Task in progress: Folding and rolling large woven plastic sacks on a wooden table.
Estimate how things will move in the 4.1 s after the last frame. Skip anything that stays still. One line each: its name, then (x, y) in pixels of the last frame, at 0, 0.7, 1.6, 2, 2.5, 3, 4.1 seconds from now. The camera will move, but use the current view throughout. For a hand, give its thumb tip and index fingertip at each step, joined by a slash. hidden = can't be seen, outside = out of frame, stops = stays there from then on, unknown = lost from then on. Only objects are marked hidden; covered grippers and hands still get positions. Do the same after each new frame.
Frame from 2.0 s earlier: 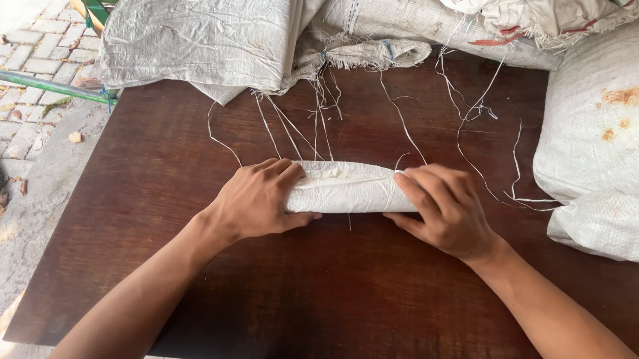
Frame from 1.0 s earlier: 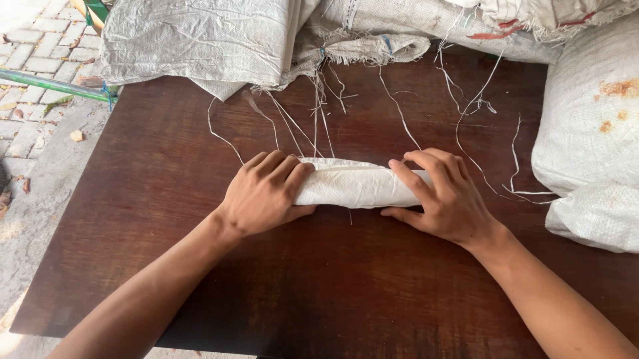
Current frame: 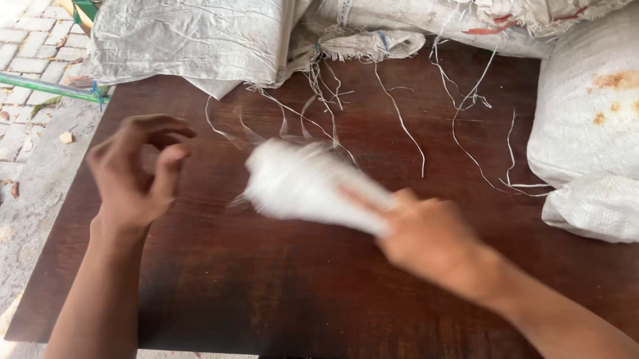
rolled white woven sack: (319, 191) (496, 113) (428, 156) (382, 207) (373, 183) (391, 162) (394, 168)
left hand: (181, 140)/(177, 124) (411, 323)/(451, 283) (346, 54)/(400, 74) (447, 171)/(433, 139) (406, 250)/(431, 213) (146, 268)/(136, 227) (88, 196)/(35, 175)
right hand: (390, 216)/(347, 185) (516, 199)/(542, 131) (473, 200)/(450, 165) (424, 230)/(410, 180) (426, 231)/(406, 183) (426, 212)/(423, 164) (430, 212)/(429, 169)

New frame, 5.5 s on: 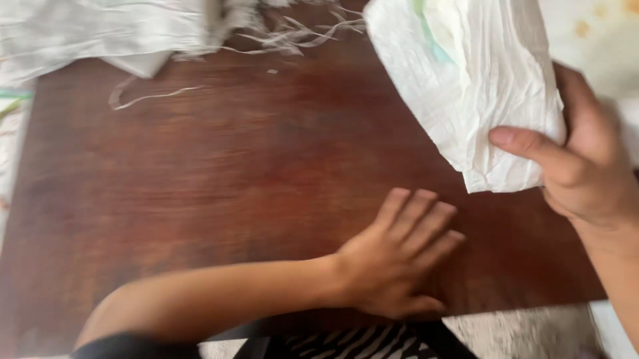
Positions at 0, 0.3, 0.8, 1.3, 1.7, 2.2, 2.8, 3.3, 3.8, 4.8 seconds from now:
rolled white woven sack: (474, 80) (445, 131) (403, 147) (353, 91) (550, 247) outside (635, 188) (565, 159) hidden hidden
large filled sack with orange stains: (604, 55) (604, 55) (604, 55) (604, 55) (604, 55) (604, 55) outside outside outside outside
left hand: (440, 308)/(456, 231) outside (426, 160)/(400, 134) (390, 89)/(347, 59) (494, 295)/(524, 211) outside (518, 120)/(494, 103) (517, 114)/(521, 86) (511, 132)/(522, 118) (528, 133)/(548, 101)
right hand: (505, 134)/(518, 73) (512, 220)/(517, 138) (459, 253)/(409, 234) outside outside outside outside (628, 121)/outside (628, 112)/outside (571, 102)/(585, 100)

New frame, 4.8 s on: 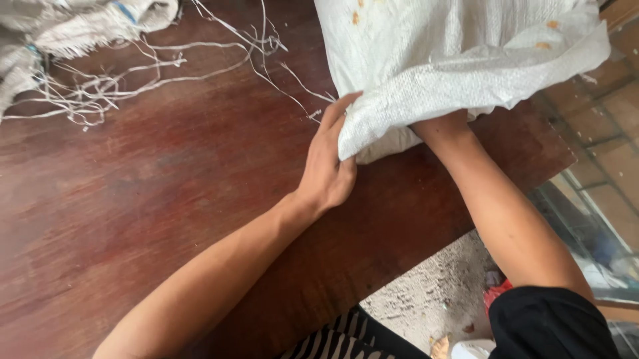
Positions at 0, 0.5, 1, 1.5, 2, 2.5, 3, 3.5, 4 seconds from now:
large filled sack with orange stains: (454, 58) (443, 51) (461, 54) (461, 55) (400, 53) (141, 195) stops
left hand: (358, 133)/(366, 100) (356, 148)/(370, 107) (343, 128)/(346, 81) (336, 124)/(345, 88) (340, 125)/(326, 100) (202, 199)/(188, 160) outside outside outside
right hand: (401, 89)/(411, 86) (598, 78)/(591, 68) (572, 129)/(578, 112) (380, 131)/(374, 118) (367, 120)/(368, 99) (228, 268)/(199, 238) (170, 222)/(156, 194) stops

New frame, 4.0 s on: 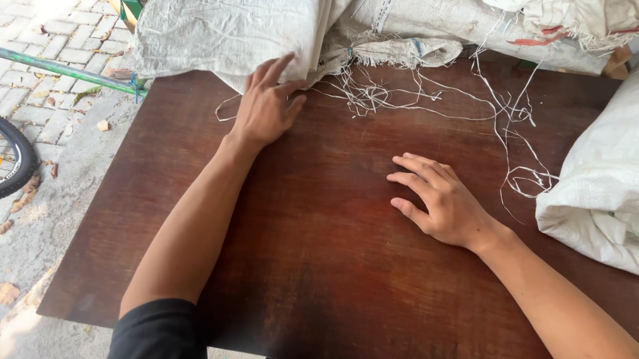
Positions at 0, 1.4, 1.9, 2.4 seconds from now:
flat wrinkled white woven sack: (225, 36) (279, 96) (296, 116) (296, 140)
left hand: (300, 97)/(299, 85) (391, 182)/(391, 166) (355, 180)/(359, 147) (202, 122)/(174, 104)
right hand: (394, 203)/(393, 180) (404, 195)/(408, 174) (398, 208)/(392, 185) (420, 199)/(421, 192)

